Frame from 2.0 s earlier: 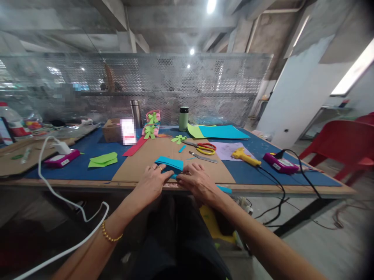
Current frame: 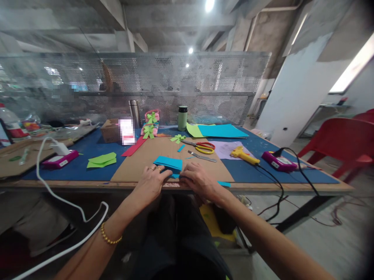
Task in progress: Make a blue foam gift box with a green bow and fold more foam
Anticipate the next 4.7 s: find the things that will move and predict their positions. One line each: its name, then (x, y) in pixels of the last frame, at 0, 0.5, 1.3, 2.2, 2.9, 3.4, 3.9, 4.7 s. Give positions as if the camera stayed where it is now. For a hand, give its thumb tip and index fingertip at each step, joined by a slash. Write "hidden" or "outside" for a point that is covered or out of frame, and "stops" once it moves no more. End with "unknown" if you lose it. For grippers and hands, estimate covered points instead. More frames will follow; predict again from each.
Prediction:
blue foam box with strip handle: (169, 166) (169, 166) (169, 165) (170, 165) (170, 165) (175, 169) (177, 161) (167, 163)
left hand: (167, 177)/(172, 176) (167, 177)/(172, 176) (167, 177)/(171, 176) (162, 176)/(166, 175) (162, 176)/(166, 176) (166, 171)/(173, 168) (180, 165)/(183, 157) (173, 155)/(168, 154)
right hand: (182, 178)/(180, 179) (180, 179)/(180, 179) (176, 181)/(175, 181) (175, 182)/(173, 179) (177, 183)/(174, 180) (178, 184)/(176, 176) (185, 164)/(184, 165) (200, 130)/(197, 136)

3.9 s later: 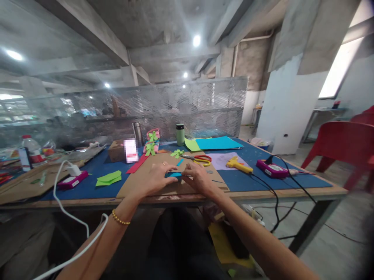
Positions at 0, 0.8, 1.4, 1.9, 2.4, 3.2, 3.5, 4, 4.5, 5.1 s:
blue foam box with strip handle: (174, 174) (163, 176) (177, 217) (179, 222) (179, 221) (179, 221) (179, 220) (181, 220) (180, 210) (175, 208)
left hand: (176, 177)/(179, 170) (168, 168)/(164, 168) (181, 201)/(177, 199) (182, 202)/(177, 205) (183, 204)/(180, 205) (182, 202)/(179, 204) (185, 202)/(182, 206) (182, 200)/(176, 206) (175, 185)/(171, 193) (172, 184)/(170, 190)
right hand: (181, 176)/(181, 178) (186, 147)/(185, 151) (182, 192)/(181, 193) (182, 196)/(188, 202) (182, 193)/(186, 201) (181, 195)/(184, 199) (181, 196)/(183, 200) (180, 191)/(181, 193) (179, 185)/(173, 186) (179, 189)/(171, 185)

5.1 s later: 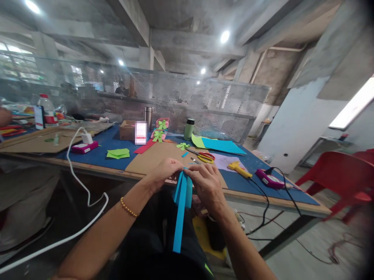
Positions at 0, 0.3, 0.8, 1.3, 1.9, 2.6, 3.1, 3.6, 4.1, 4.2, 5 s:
blue foam box with strip handle: (183, 190) (186, 184) (186, 181) (185, 180) (184, 173) (193, 179) (185, 189) (183, 194) (169, 177) stops
left hand: (184, 170)/(181, 175) (186, 163)/(183, 169) (185, 162)/(185, 168) (185, 163)/(184, 168) (185, 158)/(178, 162) (182, 158)/(178, 166) (191, 175)/(193, 176) (192, 179)/(184, 182) (181, 168)/(172, 171) (180, 167)/(173, 169) (176, 168)/(175, 166)
right hand: (190, 175)/(183, 171) (191, 173)/(184, 165) (191, 172)/(184, 165) (192, 173)/(183, 165) (189, 186)/(181, 173) (202, 175)/(197, 173) (193, 173)/(191, 176) (193, 176)/(194, 183) (196, 169)/(196, 178) (203, 164)/(202, 172) (237, 168)/(239, 168)

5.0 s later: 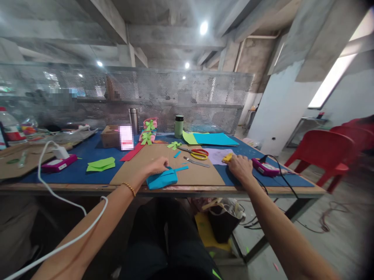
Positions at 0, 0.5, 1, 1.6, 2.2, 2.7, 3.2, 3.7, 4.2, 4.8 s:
blue foam box with strip handle: (162, 179) (164, 176) (166, 173) (167, 183) (170, 186) (172, 186) stops
yellow hot glue gun: (231, 159) (231, 159) (234, 153) (219, 175) (207, 182) stops
left hand: (168, 171)/(167, 169) (172, 169)/(166, 169) (173, 160)/(170, 161) (174, 167)/(175, 169) (180, 168)/(178, 171) (179, 169)/(182, 172) stops
right hand: (231, 161)/(234, 161) (236, 160)/(235, 160) (232, 159)/(232, 154) (218, 189)/(205, 184) (209, 196)/(202, 188) (209, 195)/(202, 189) (211, 195)/(207, 194) (212, 194)/(210, 194) stops

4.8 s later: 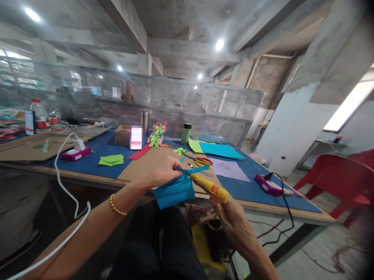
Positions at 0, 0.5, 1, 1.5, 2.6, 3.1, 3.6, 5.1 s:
blue foam box with strip handle: (175, 191) (175, 190) (175, 187) (171, 187) (168, 210) stops
yellow hot glue gun: (210, 188) (212, 188) (234, 170) (238, 176) (241, 179) stops
left hand: (182, 175)/(184, 177) (181, 174)/(182, 176) (181, 173)/(182, 174) (180, 173)/(182, 173) (179, 192)/(182, 195) (178, 188)/(184, 187) (179, 190)/(185, 191) (182, 194)/(183, 194)
right hand: (213, 202)/(210, 201) (214, 201)/(211, 200) (232, 177)/(223, 177) (236, 179)/(240, 177) (191, 196)/(196, 199) (188, 191)/(195, 196) (188, 192)/(197, 198) (186, 191)/(193, 198)

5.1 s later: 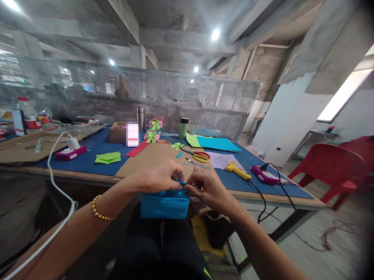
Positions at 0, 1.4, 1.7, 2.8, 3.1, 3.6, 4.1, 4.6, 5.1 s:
blue foam box with strip handle: (165, 202) (166, 201) (166, 201) (171, 196) (169, 196) (171, 196) (173, 160) stops
left hand: (180, 188)/(182, 187) (177, 185)/(183, 183) (177, 183)/(184, 183) (180, 179)/(185, 178) (179, 179)/(185, 178) (180, 178)/(184, 178) (179, 151)/(182, 151) (176, 154)/(177, 153) (168, 151)/(171, 148)
right hand: (184, 185)/(192, 191) (184, 185)/(189, 191) (185, 185)/(190, 189) (188, 180)/(193, 185) (187, 180)/(189, 182) (188, 179)/(191, 183) (183, 153)/(184, 154) stops

